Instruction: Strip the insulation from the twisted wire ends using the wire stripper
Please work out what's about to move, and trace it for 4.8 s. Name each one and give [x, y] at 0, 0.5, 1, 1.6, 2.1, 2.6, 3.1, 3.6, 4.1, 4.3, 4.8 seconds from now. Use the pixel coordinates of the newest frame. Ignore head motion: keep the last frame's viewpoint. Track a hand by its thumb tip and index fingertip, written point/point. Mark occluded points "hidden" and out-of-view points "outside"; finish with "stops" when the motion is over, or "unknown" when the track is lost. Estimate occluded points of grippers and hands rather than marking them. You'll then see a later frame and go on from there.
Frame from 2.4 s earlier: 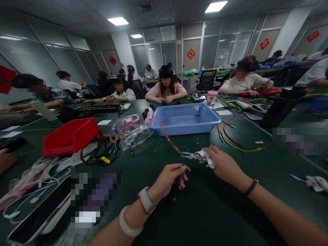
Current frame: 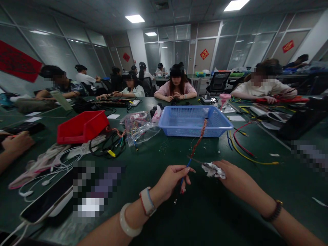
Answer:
blue wire with twisted copper end: [190, 161] [192, 161] [192, 162] [191, 159] [188, 158] [191, 160] [195, 163] [195, 164] [194, 166] [194, 166] [192, 164]
wire stripper with tissue-wrapped handles: [208, 168] [211, 172] [208, 177] [205, 175] [206, 175] [219, 154] [207, 160] [205, 161] [205, 164] [205, 163] [203, 161]
left hand: [190, 168]/[195, 171] [191, 170]/[195, 174] [189, 169]/[194, 173] [187, 164]/[189, 169] [184, 163]/[186, 171] [186, 164]/[187, 171] [188, 168]/[191, 173] [189, 169]/[191, 175] [189, 169]/[192, 175] [189, 169]/[192, 175] [186, 166]/[188, 173]
right hand: [218, 172]/[210, 168] [216, 180]/[215, 187] [213, 193]/[213, 200] [206, 189]/[207, 197] [209, 189]/[204, 193] [221, 168]/[218, 171] [221, 163]/[213, 147] [220, 164]/[210, 150] [219, 167]/[209, 153] [219, 167]/[208, 153] [220, 164]/[206, 151]

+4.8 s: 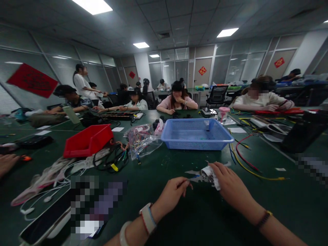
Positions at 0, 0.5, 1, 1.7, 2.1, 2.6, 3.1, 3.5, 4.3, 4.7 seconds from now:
blue wire with twisted copper end: [195, 179] [197, 181] [197, 182] [197, 184] [197, 184] [194, 184] [194, 187] [193, 185] [195, 187] [197, 187]
wire stripper with tissue-wrapped handles: [206, 176] [208, 178] [209, 179] [210, 181] [211, 182] [210, 180] [209, 180] [209, 179] [210, 176] [208, 176]
left hand: [189, 182]/[192, 189] [191, 185]/[194, 193] [191, 186]/[194, 194] [193, 188]/[196, 196] [193, 189]/[196, 197] [194, 188]/[197, 196] [194, 189]/[199, 194] [193, 188]/[198, 193] [197, 191]/[201, 196] [200, 194]/[203, 195]
right hand: [224, 179]/[209, 165] [224, 182]/[211, 165] [224, 180]/[212, 168] [221, 181]/[212, 171] [221, 180]/[213, 172] [219, 179]/[214, 175] [223, 176]/[212, 169] [225, 179]/[212, 169] [234, 182]/[213, 163] [230, 182]/[215, 164]

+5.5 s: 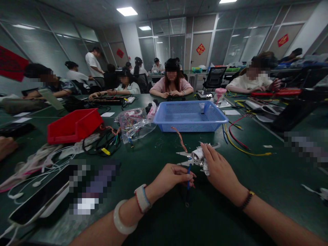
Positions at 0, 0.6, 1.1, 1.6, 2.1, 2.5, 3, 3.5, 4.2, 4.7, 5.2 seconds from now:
blue wire with twisted copper end: [190, 167] [190, 166] [191, 164] [184, 154] [178, 149] [180, 154] [182, 154] [176, 150] [161, 139] [159, 141] [160, 144]
wire stripper with tissue-wrapped handles: [197, 157] [197, 160] [202, 163] [210, 146] [201, 124] [203, 125] [200, 120] [199, 122] [190, 143] [196, 122] [199, 119]
left hand: [194, 178]/[196, 176] [195, 181]/[197, 178] [194, 178]/[197, 176] [188, 165]/[190, 165] [183, 159]/[185, 160] [186, 163]/[186, 165] [187, 165]/[187, 166] [182, 159]/[183, 160] [174, 148]/[175, 144] [171, 152]/[173, 151] [170, 156]/[173, 156]
right hand: [211, 164]/[201, 145] [207, 165]/[199, 153] [208, 167]/[202, 161] [213, 155]/[209, 153] [199, 127]/[194, 126] [200, 128]/[197, 128] [198, 124]/[197, 123] [198, 127]/[196, 126] [190, 151]/[186, 149] [195, 127]/[193, 125] [196, 121]/[196, 120]

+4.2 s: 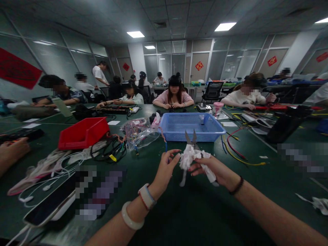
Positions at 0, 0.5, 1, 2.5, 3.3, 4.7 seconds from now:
blue wire with twisted copper end: [167, 147] [164, 149] [165, 151] [172, 155] [181, 160] hidden
wire stripper with tissue-wrapped handles: [192, 151] [196, 133] [199, 130] [188, 159] [194, 165] [190, 168]
left hand: [178, 155]/[178, 152] [175, 159]/[177, 158] [174, 162]/[177, 163] [177, 164]/[182, 162] [189, 180]/[187, 174] [189, 184]/[188, 179]
right hand: [192, 158]/[188, 156] [196, 137]/[194, 135] [197, 131]/[197, 131] [187, 173]/[182, 159] [194, 193]/[186, 162] [195, 178]/[185, 167]

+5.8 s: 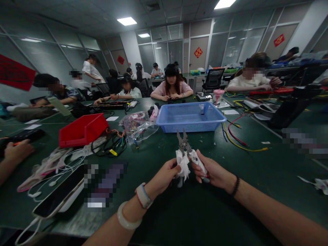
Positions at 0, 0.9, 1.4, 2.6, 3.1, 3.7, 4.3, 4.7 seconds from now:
blue wire with twisted copper end: hidden [185, 154] [191, 155] [193, 150] [190, 149] [189, 148] [188, 143] [187, 142]
left hand: [186, 167]/[187, 163] [188, 175]/[189, 165] [184, 164]/[191, 170] [188, 170]/[191, 170] [187, 167]/[190, 164] [187, 164]/[189, 165] [188, 165]/[189, 166] [184, 162]/[186, 166]
right hand: [195, 151]/[192, 163] [185, 167]/[186, 165] [184, 167]/[186, 163] [192, 168]/[193, 172] [195, 151]/[196, 175] [194, 156]/[191, 165] [195, 152]/[194, 170] [190, 161]/[193, 168]

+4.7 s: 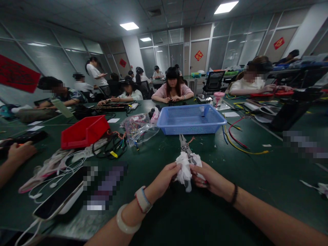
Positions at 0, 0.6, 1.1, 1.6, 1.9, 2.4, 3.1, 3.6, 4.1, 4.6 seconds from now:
blue wire with twisted copper end: [188, 145] [190, 145] [190, 144] [194, 149] [198, 147] [177, 154] [177, 152] [181, 155] [182, 157] [181, 163]
wire stripper with tissue-wrapped handles: [187, 154] [188, 153] [188, 154] [190, 155] [195, 154] [198, 158] [200, 154] [198, 153] [195, 154] [192, 156]
left hand: [184, 165]/[186, 169] [188, 170]/[189, 170] [190, 174]/[189, 167] [192, 179]/[192, 172] [190, 173]/[192, 172] [187, 168]/[184, 163] [183, 166]/[181, 162] [192, 178]/[187, 170] [191, 176]/[188, 174] [191, 183]/[191, 174]
right hand: [190, 163]/[193, 170] [188, 167]/[188, 164] [187, 169]/[188, 165] [187, 173]/[186, 173] [190, 172]/[185, 167] [189, 171]/[183, 161] [192, 165]/[188, 159] [190, 165]/[186, 159] [188, 167]/[184, 162] [187, 170]/[188, 171]

